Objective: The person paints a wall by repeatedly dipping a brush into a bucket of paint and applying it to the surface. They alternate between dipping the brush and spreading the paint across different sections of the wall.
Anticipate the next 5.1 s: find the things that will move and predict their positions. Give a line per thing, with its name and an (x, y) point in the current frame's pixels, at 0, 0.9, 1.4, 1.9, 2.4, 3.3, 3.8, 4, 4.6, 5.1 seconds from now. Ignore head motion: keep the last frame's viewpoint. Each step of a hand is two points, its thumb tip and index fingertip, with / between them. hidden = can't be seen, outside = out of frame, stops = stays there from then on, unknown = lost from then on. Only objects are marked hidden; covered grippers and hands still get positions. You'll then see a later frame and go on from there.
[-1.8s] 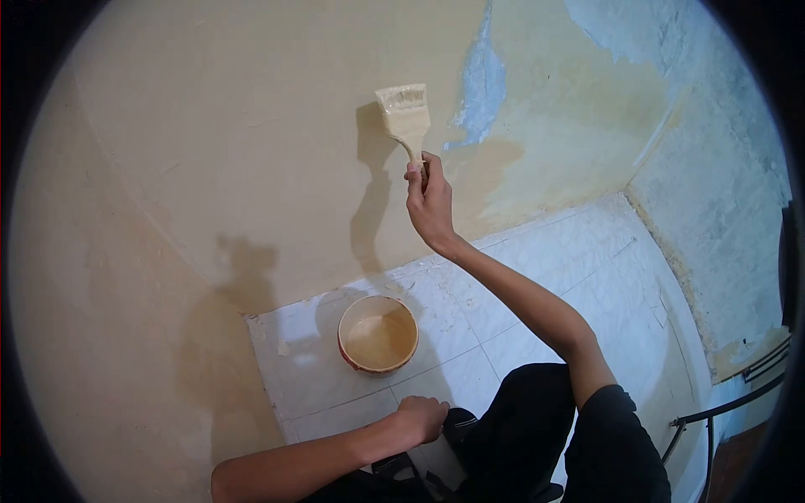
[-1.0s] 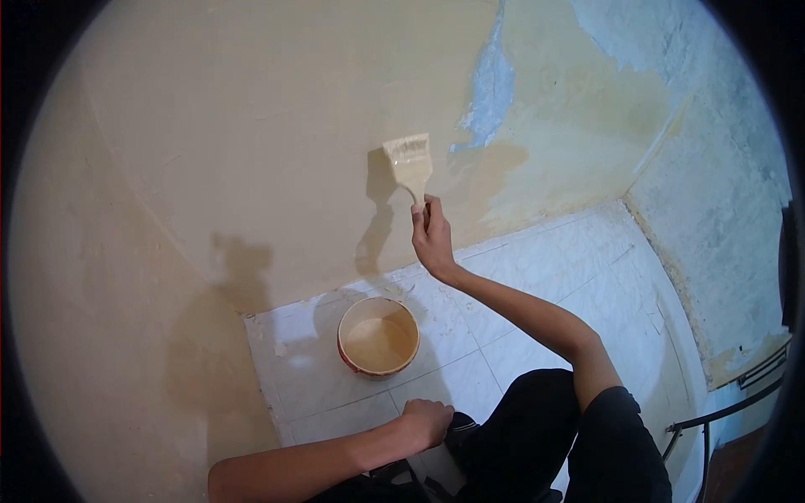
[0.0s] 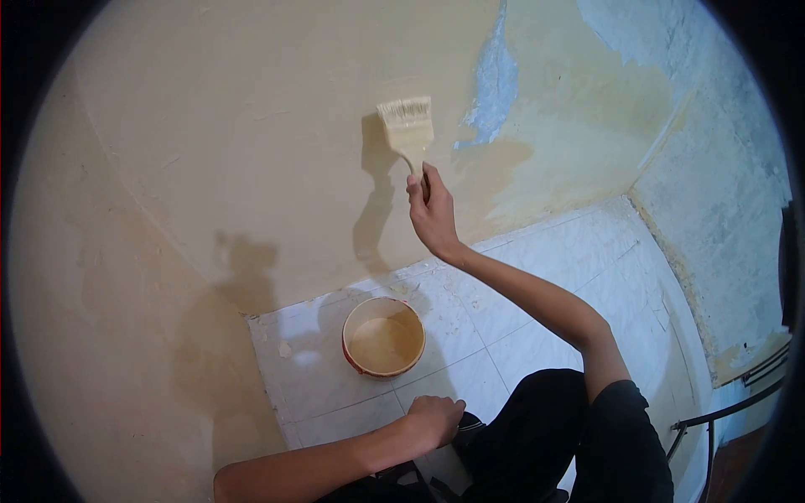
paint-covered wide paintbrush: (410, 138) (398, 73) (436, 107) (407, 80) (428, 145) (429, 168) (381, 334) (381, 336) (378, 339) (377, 341)
left hand: (456, 427)/(452, 411) (459, 436)/(459, 418) (466, 441)/(465, 426) (467, 440)/(466, 424) (468, 437)/(467, 419) (463, 436)/(462, 421) (461, 428)/(458, 424) (449, 445)/(455, 433) (439, 453)/(442, 439) (444, 441)/(446, 430)
right hand: (413, 178)/(415, 173) (404, 114)/(404, 113) (434, 154)/(437, 138) (410, 119)/(418, 112) (426, 188)/(431, 178) (454, 201)/(452, 196) (401, 335)/(378, 323) (396, 334)/(380, 326) (393, 337)/(381, 329) (393, 338)/(389, 331)

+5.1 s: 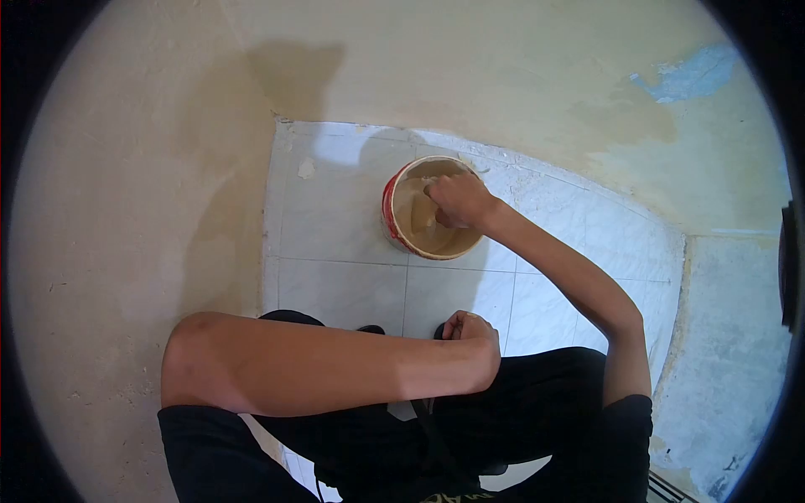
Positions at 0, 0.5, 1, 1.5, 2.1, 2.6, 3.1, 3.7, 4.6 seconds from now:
paint-covered wide paintbrush: (425, 209) (469, 220) (456, 237) (666, 103) hidden hidden hidden (734, 111) (702, 140)
left hand: (446, 366)/(453, 352) (450, 367)/(458, 354) (474, 373)/(472, 364) (473, 304)/(472, 284) (471, 343)/(476, 325) (486, 323)/(490, 305) (475, 328)/(478, 309) (484, 327)/(486, 307) (486, 323)/(489, 302)
right hand: (446, 215)/(444, 204) (510, 235)/(505, 225) (488, 253)/(483, 265) (679, 157)/(666, 144) (744, 123)/(751, 118) unknown

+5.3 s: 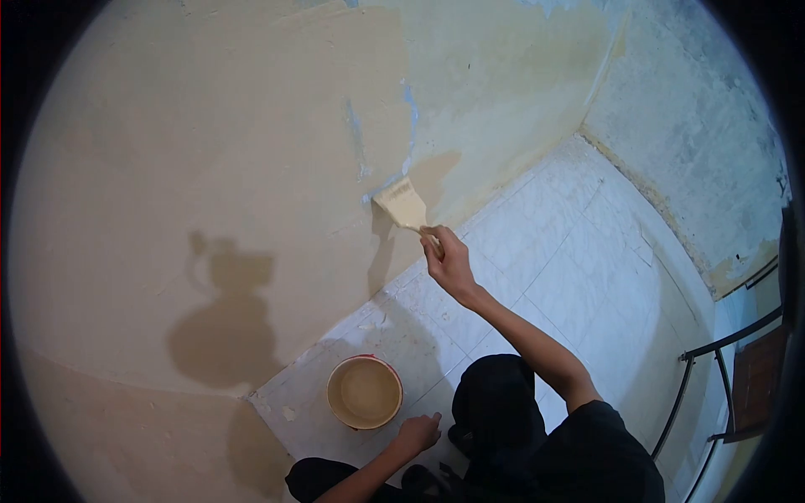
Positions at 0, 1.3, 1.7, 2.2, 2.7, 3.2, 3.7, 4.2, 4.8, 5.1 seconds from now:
paint-covered wide paintbrush: (407, 210) (358, 395) (368, 386) (393, 373) (386, 330) (402, 128) (397, 198) (385, 141) (441, 144) (429, 122)
left hand: (439, 433)/(435, 422) (455, 437)/(453, 427) (453, 448)/(450, 431) (449, 449)/(446, 438) (448, 447)/(448, 441) (433, 440)/(429, 432) (425, 441)/(424, 434) (430, 438)/(427, 430) (432, 437)/(431, 428) (437, 435)/(433, 425)
right hand: (427, 243)/(427, 233) (373, 391)/(373, 389) (387, 374)/(380, 372) (406, 365)/(416, 378) (415, 326)/(411, 340) (418, 173)/(416, 160) (416, 230)/(415, 220) (404, 183)/(404, 170) (456, 181)/(452, 176) (445, 158)/(441, 155)

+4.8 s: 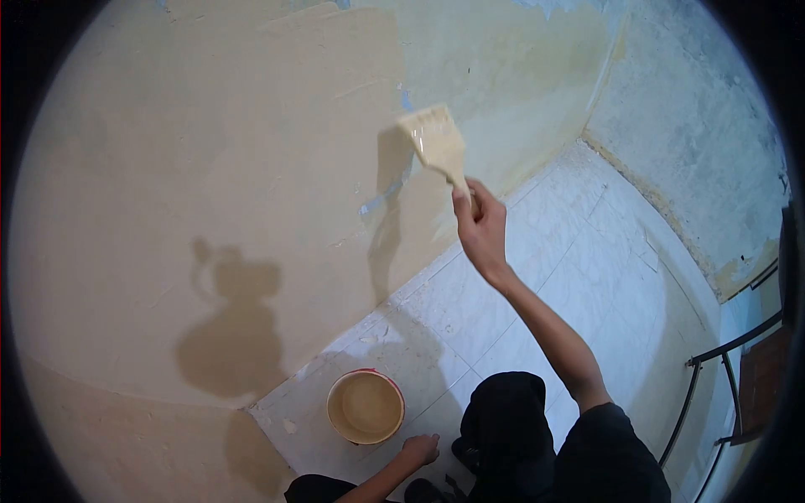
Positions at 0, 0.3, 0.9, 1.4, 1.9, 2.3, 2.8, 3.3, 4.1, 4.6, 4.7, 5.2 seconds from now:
paint-covered wide paintbrush: (441, 151) (429, 129) (437, 107) (458, 183) (433, 194) (466, 169) (435, 210) (452, 194) (462, 152) (432, 262) (393, 328) (354, 410)
left hand: (435, 452)/(434, 442) (440, 449)/(436, 439) (439, 445)/(437, 435) (440, 445)/(438, 435) (443, 443)/(440, 433) (442, 444)/(440, 435) (444, 445)/(440, 434) (448, 444)/(444, 433) (448, 443)/(446, 431) (448, 442)/(449, 430) (449, 445)/(450, 436) (463, 459)/(462, 451)
right hand: (458, 190)/(453, 185) (446, 167)/(441, 163) (458, 146)/(453, 145) (482, 211)/(476, 214) (454, 224)/(453, 221) (481, 209)/(483, 188) (462, 232)/(460, 212) (478, 215)/(475, 197) (483, 185)/(483, 165) (460, 282)/(457, 270) (427, 327)/(419, 314) (373, 404)/(371, 403)

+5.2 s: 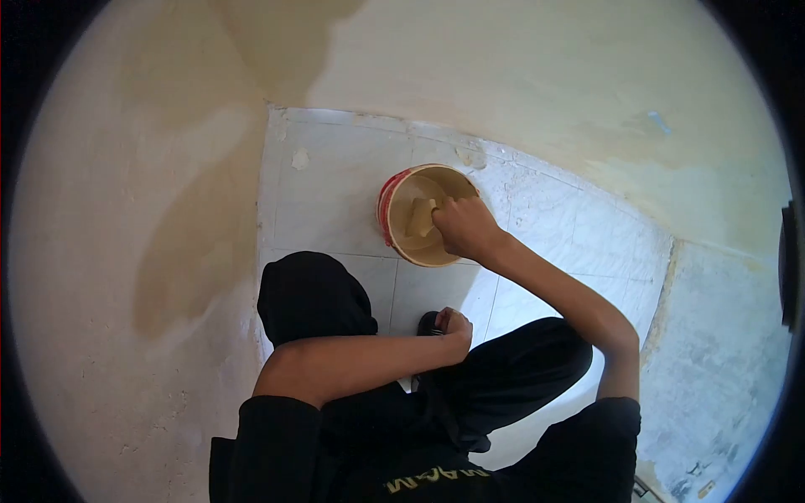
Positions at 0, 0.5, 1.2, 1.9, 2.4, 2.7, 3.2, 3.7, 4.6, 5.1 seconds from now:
paint-covered wide paintbrush: (425, 218) (421, 215) (465, 226) (494, 226) (581, 167) (690, 166) (674, 153) (644, 159) (683, 169) (646, 169)
left hand: (440, 343)/(444, 334) (442, 338)/(444, 333) (438, 343)/(442, 331) (439, 334)/(443, 324) (439, 321)/(441, 316) (445, 329)/(446, 321) (439, 320)/(441, 309) stops
right hand: (453, 233)/(452, 229) (447, 228)/(446, 223) (499, 234)/(492, 229) (527, 235)/(520, 255) (588, 207)/(571, 205) (674, 197)/(662, 187) (661, 180)/(651, 179) (626, 184)/(618, 186) (667, 190)/(659, 185) (636, 198)/(630, 195)

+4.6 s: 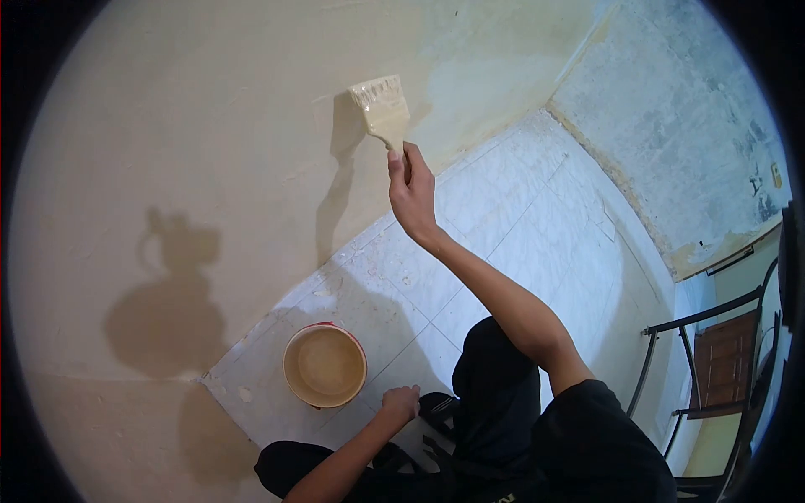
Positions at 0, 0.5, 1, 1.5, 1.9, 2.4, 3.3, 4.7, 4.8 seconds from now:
paint-covered wide paintbrush: (386, 118) (381, 156) (382, 175) (389, 159) (432, 123) (395, 207) (333, 157) hidden hidden
left hand: (415, 404)/(412, 397) (418, 403)/(416, 396) (420, 403)/(415, 390) (417, 413)/(410, 400) (415, 407)/(409, 396) (410, 401)/(402, 390) (410, 405)/(409, 397) (387, 424)/(367, 402) (374, 426)/(351, 404)
right hand: (395, 153)/(394, 156) (401, 186)/(401, 186) (399, 195)/(404, 202) (402, 186)/(402, 186) (443, 155)/(443, 159) (415, 224)/(417, 224) (355, 197)/(357, 189) outside outside

